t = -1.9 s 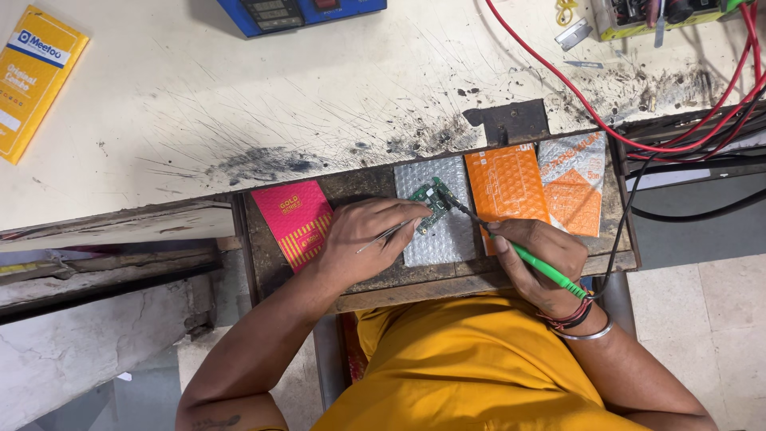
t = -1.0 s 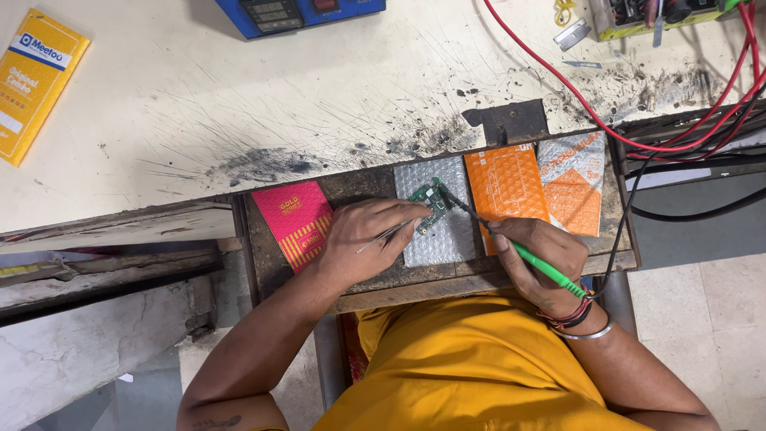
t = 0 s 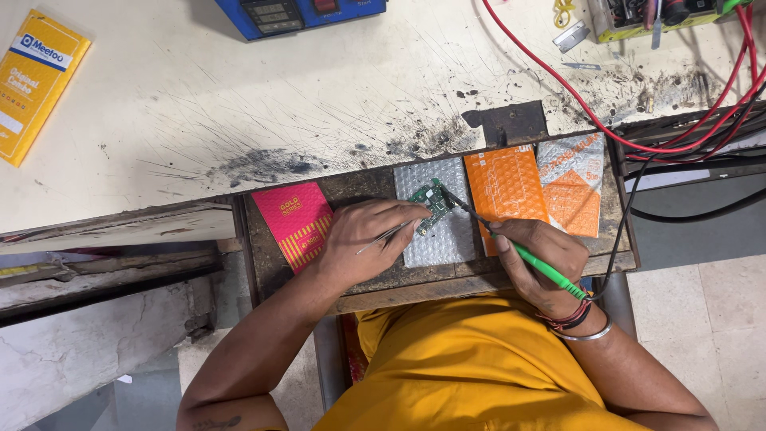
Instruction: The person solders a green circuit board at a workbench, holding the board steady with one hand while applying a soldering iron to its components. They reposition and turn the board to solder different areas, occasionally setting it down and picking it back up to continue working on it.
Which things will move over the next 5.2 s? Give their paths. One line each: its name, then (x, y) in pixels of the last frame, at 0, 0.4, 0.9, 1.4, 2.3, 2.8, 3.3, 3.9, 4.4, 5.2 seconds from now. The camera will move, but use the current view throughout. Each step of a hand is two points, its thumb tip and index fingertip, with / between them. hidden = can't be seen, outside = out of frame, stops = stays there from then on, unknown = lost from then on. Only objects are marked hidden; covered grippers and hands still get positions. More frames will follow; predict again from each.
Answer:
green-handled soldering iron: (527, 256) (529, 264) (526, 273) (550, 261) (559, 252) (559, 251) (555, 244) (544, 243) (542, 235) (540, 235)
green circuit board: (430, 204) (432, 211) (432, 219) (440, 201) (444, 196) (442, 190) (441, 185) (434, 187) (432, 179) (432, 178)
metal tweezers: (383, 236) (385, 244) (388, 250) (385, 236) (386, 226) (384, 218) (383, 211) (376, 218) (380, 212) (381, 213)
left hand: (418, 224)/(427, 215) (420, 231)/(429, 222) (419, 240)/(428, 231) (423, 227)/(436, 215) (424, 219)/(438, 205) (420, 212)/(434, 201) (419, 205)/(432, 193) stops
right hand: (501, 233)/(501, 229) (504, 240)/(504, 237) (503, 252)/(502, 249) (525, 240)/(523, 234) (532, 234)/(529, 225) (534, 230)/(530, 228) (532, 224)/(527, 220) (523, 220)/(520, 216) (519, 215)/(523, 213) (519, 215)/(522, 214)

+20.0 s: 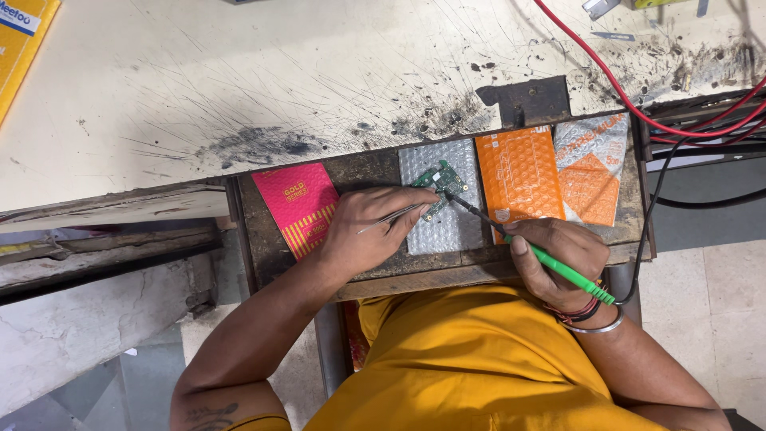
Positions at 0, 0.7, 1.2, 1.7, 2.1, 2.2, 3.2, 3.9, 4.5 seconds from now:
left hand: (423, 211)/(434, 199) (423, 211)/(434, 199) (422, 212)/(433, 199) (422, 210)/(432, 198) (422, 211)/(433, 199) (422, 211)/(432, 199) (420, 209)/(431, 197) (413, 201)/(418, 189) (424, 213)/(429, 205)

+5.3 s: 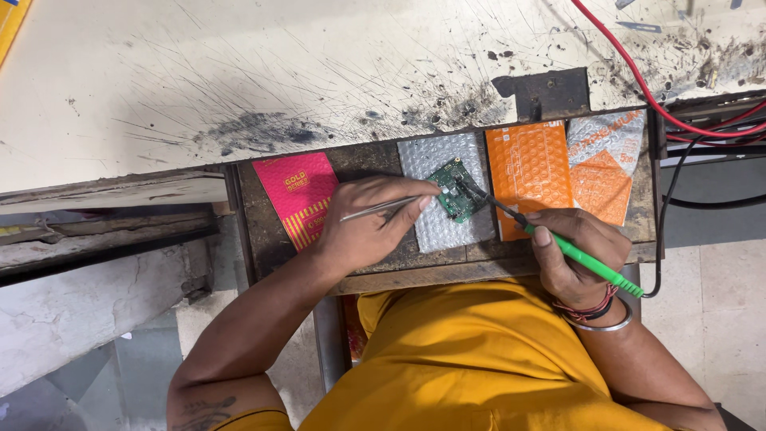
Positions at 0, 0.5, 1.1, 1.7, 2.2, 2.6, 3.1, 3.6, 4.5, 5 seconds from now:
green-handled soldering iron: (565, 248) (556, 256) (568, 262) (578, 249) (586, 259) (586, 259) (599, 262) (610, 262) (608, 255) (581, 255)
green circuit board: (456, 190) (458, 189) (458, 188) (456, 184) (418, 197) (409, 197) (433, 200) (470, 184) (459, 195) (457, 191)
metal tweezers: (381, 207) (390, 209) (387, 209) (409, 195) (393, 179) (409, 171) (447, 209) (453, 210) (431, 225) (384, 185)
clear bubble wrap pouch: (446, 192) (446, 192) (446, 192) (446, 192) (401, 201) (398, 203) (400, 197) (393, 196) (380, 191) (380, 191)
left hand: (427, 197)/(433, 190) (425, 196)/(437, 187) (430, 197)/(440, 185) (439, 209)/(447, 192) (401, 194)/(410, 181) (379, 184)/(381, 165) (447, 228)/(412, 157) (453, 245)/(429, 156) (459, 221)/(452, 184) (414, 188)/(431, 179)
right hand: (538, 222)/(539, 222) (531, 231)/(533, 230) (548, 233)/(547, 234) (575, 244)/(565, 242) (575, 242)/(572, 234) (576, 246)/(575, 236) (598, 257)/(593, 241) (613, 264)/(603, 241) (616, 257)/(607, 235) (568, 243)/(570, 233)

